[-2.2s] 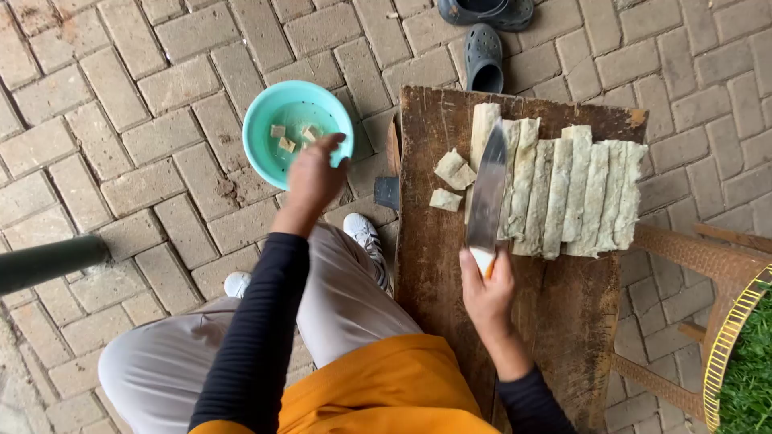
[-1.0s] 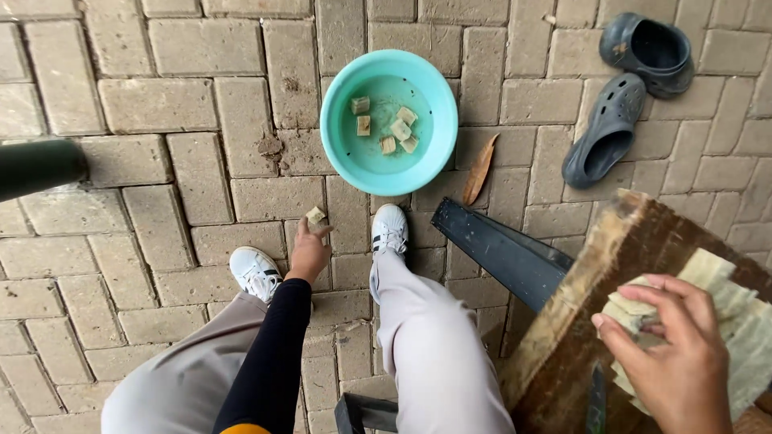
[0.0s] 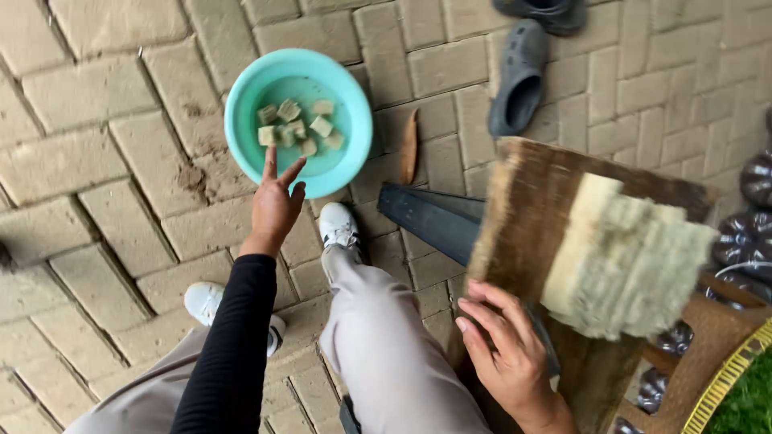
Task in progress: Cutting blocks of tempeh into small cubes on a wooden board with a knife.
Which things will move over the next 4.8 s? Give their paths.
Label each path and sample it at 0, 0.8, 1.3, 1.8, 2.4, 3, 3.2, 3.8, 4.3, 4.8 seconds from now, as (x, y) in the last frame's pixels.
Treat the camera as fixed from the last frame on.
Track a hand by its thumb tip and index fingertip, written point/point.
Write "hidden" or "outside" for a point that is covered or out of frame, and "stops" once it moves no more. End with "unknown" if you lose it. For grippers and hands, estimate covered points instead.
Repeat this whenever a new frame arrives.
kitchen knife with orange and white handle: (545, 346) (520, 354) (532, 356) (517, 284) (497, 253) (500, 240) (514, 248) (498, 256) (484, 249) (503, 236)
long tempeh strip: (575, 241) (516, 253) (484, 266) (495, 277) (481, 278) (478, 278) (463, 282) (468, 282) (458, 283) (466, 289)
left hand: (302, 188)/(305, 162) (482, 258)/(525, 253) (469, 272)/(477, 232) (518, 263)/(504, 250) (513, 261)/(507, 254) (511, 259)/(506, 249) (495, 260)/(495, 244) (493, 266)/(490, 255) (486, 266)/(489, 259) (478, 278)/(492, 251)
right hand: (461, 321)/(465, 303) (528, 394)/(535, 374) (535, 410)/(550, 388) (521, 337)/(519, 337) (505, 321)/(513, 303) (508, 303)/(513, 285) (512, 303)/(515, 304) (501, 316)/(507, 315) (495, 313)/(499, 301) (506, 286)/(510, 289)

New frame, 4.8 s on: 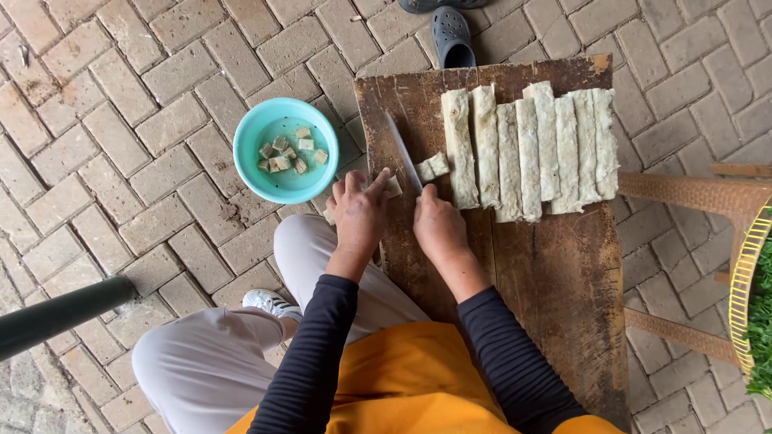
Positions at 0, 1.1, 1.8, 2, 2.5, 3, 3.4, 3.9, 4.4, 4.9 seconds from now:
kitchen knife with orange and white handle: (407, 162) (388, 177) (409, 164) (403, 171) (380, 178) (372, 177) (398, 164) (378, 180) stops
long tempeh strip: (363, 201) (367, 202) (380, 204) (377, 200) (374, 203) (371, 203) (379, 204) (375, 206) (373, 209) (361, 197)
left hand: (385, 196)/(385, 172) (390, 192)/(386, 187) (401, 202)/(389, 178) (399, 198)/(382, 173) (379, 208)/(369, 210) (379, 208)/(368, 211) (370, 206)/(366, 196) (379, 201)/(368, 201) (381, 203)/(370, 204) (361, 197)/(356, 185)
right hand: (419, 199)/(426, 202) (414, 221)/(415, 210) (423, 207)/(432, 208) (422, 212)/(430, 211) (402, 216)/(411, 216) (393, 214)/(401, 214) (415, 203)/(423, 201) (395, 220)/(405, 220) (393, 220)/(400, 219) (399, 217)/(404, 212)

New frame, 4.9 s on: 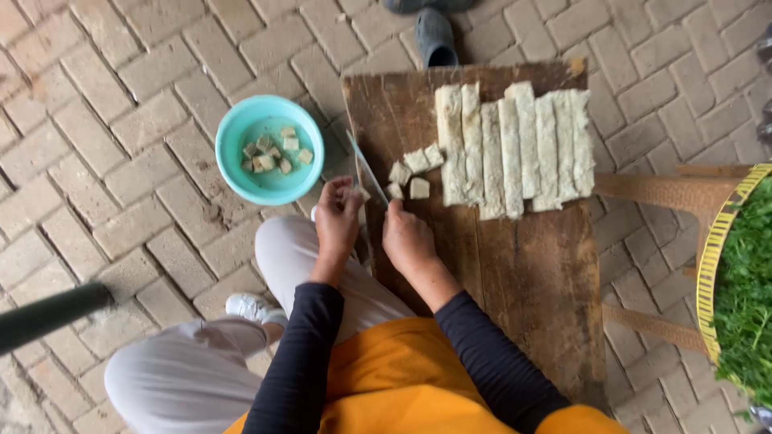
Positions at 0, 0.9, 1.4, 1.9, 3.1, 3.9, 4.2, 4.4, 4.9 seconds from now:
kitchen knife with orange and white handle: (370, 175) (484, 165) (471, 163) (515, 168) (428, 141) (420, 140) (413, 138) (423, 145) (411, 145)
long tempeh strip: (451, 145) (451, 145) (451, 145) (451, 145) (392, 167) (382, 172) stops
handful of tempeh cubes: (414, 171) (419, 157) (278, 102) (288, 119) hidden hidden hidden hidden hidden
left hand: (356, 194)/(350, 182) (435, 176)/(440, 147) (294, 116)/(273, 91) (371, 119)/(382, 106) (426, 163)/(418, 142) (422, 160)/(419, 143) (416, 164)/(412, 150) (422, 165)/(415, 141) (401, 177)/(396, 155)
right hand: (393, 215)/(398, 210) (473, 195)/(477, 206) (463, 194)/(466, 204) (500, 197)/(497, 202) (440, 181)/(447, 182) (437, 188)/(440, 181) (437, 187)/(437, 180) (443, 193)/(440, 188) (422, 187)/(428, 187)

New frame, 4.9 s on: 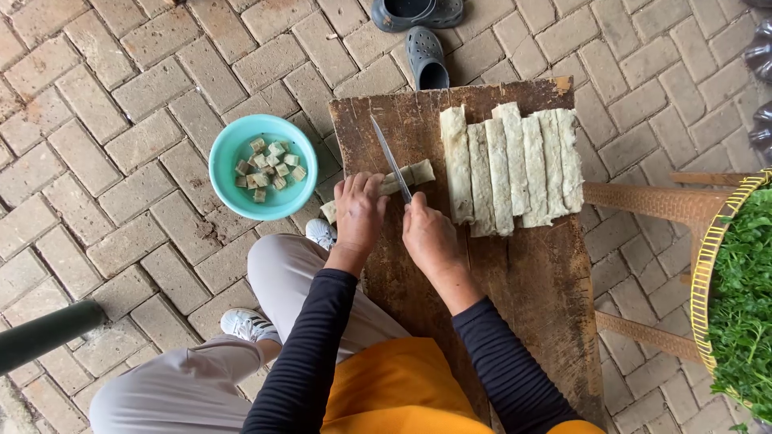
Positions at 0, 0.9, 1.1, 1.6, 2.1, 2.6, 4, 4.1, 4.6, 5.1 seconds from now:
kitchen knife with orange and white handle: (394, 166) (387, 159) (402, 157) (389, 163) (380, 161) (389, 161) (370, 166) stops
left hand: (385, 198)/(379, 176) (384, 190)/(384, 173) (395, 185)/(394, 165) (379, 199)/(370, 176) (379, 195)/(372, 176) (373, 196)/(340, 167) (368, 194)/(354, 188) stops
right hand: (407, 208)/(413, 208) (410, 206)/(410, 196) (425, 205)/(425, 199) (400, 203)/(407, 203) (400, 205)/(403, 204) (401, 202)/(409, 203) (384, 205)/(393, 206) stops

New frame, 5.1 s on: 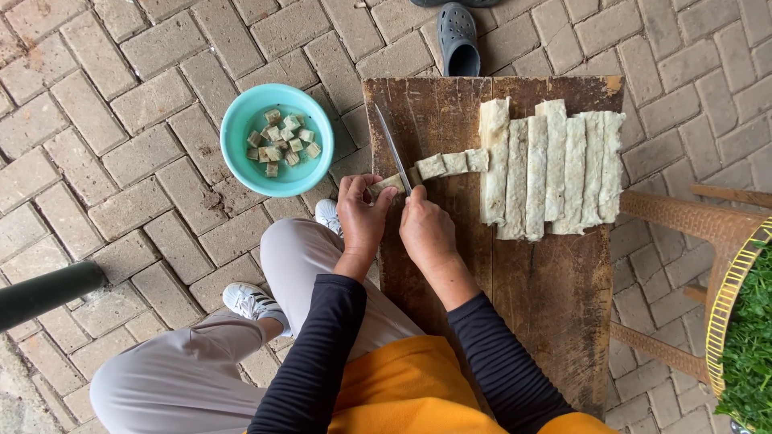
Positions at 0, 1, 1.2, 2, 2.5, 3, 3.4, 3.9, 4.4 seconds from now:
kitchen knife with orange and white handle: (396, 157) (403, 160) (384, 169) (386, 179) (449, 136) (334, 103) (323, 102) (614, 187) (573, 200)
long tempeh strip: (384, 187) (383, 185) (380, 188) (366, 187) hidden hidden hidden hidden hidden
long tempeh strip: (493, 160) (493, 160) (493, 160) (493, 160) (493, 160) (493, 160) (493, 160) (493, 160) (468, 179)
handful of tempeh cubes: (451, 164) (451, 164) (451, 164) (451, 164) (435, 161) (314, 139) (248, 132) hidden hidden
left hand: (394, 189)/(378, 181) (384, 187)/(371, 177) (381, 186)/(374, 180) (368, 181)/(365, 173) (435, 210)/(421, 148) (328, 159)/(306, 113) (249, 140)/(212, 108) (465, 189)/(508, 171) (460, 191)/(485, 178)
right hand: (407, 199)/(415, 200) (411, 203)/(420, 205) (395, 209)/(404, 211) (402, 222)/(410, 221) (463, 181)/(467, 157) (338, 159)/(335, 129) (307, 150)/(327, 134) (580, 213)/(581, 218) (552, 226)/(547, 227)

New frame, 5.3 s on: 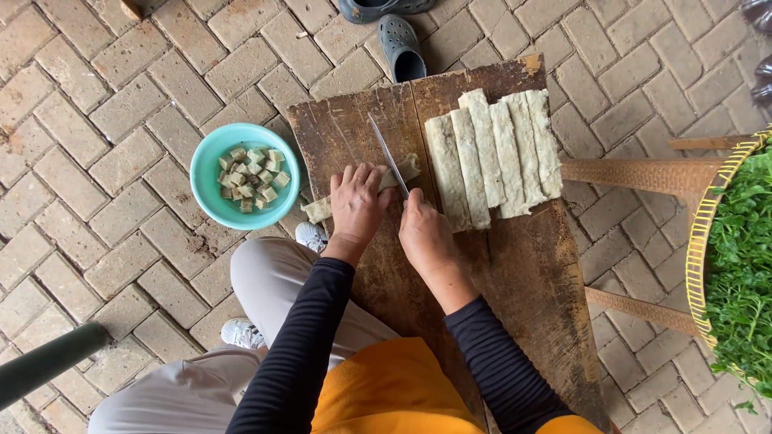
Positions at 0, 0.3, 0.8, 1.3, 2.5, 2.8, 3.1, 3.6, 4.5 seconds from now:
kitchen knife with orange and white handle: (392, 163) (388, 165) (388, 147) (373, 165) (373, 167) (369, 167) (360, 167) (351, 160) (340, 173)
long tempeh strip: (359, 190) (349, 196) (349, 194) (351, 192) (326, 206) (336, 192) (336, 192) (331, 194) (327, 191)
left hand: (386, 190)/(380, 167) (385, 190)/(381, 168) (375, 197)/(359, 164) (366, 196)/(356, 179) (349, 215)/(329, 182) (355, 199)/(343, 179) (357, 196)/(345, 177) (354, 194)/(347, 178) (334, 194)/(327, 180)
right hand: (406, 203)/(414, 197) (407, 205)/(412, 203) (403, 185)/(410, 178) (387, 203)/(395, 205) (387, 208)/(393, 209) (382, 208)/(390, 209) (375, 206)/(382, 207) (370, 201)/(373, 199) (357, 210)/(366, 210)

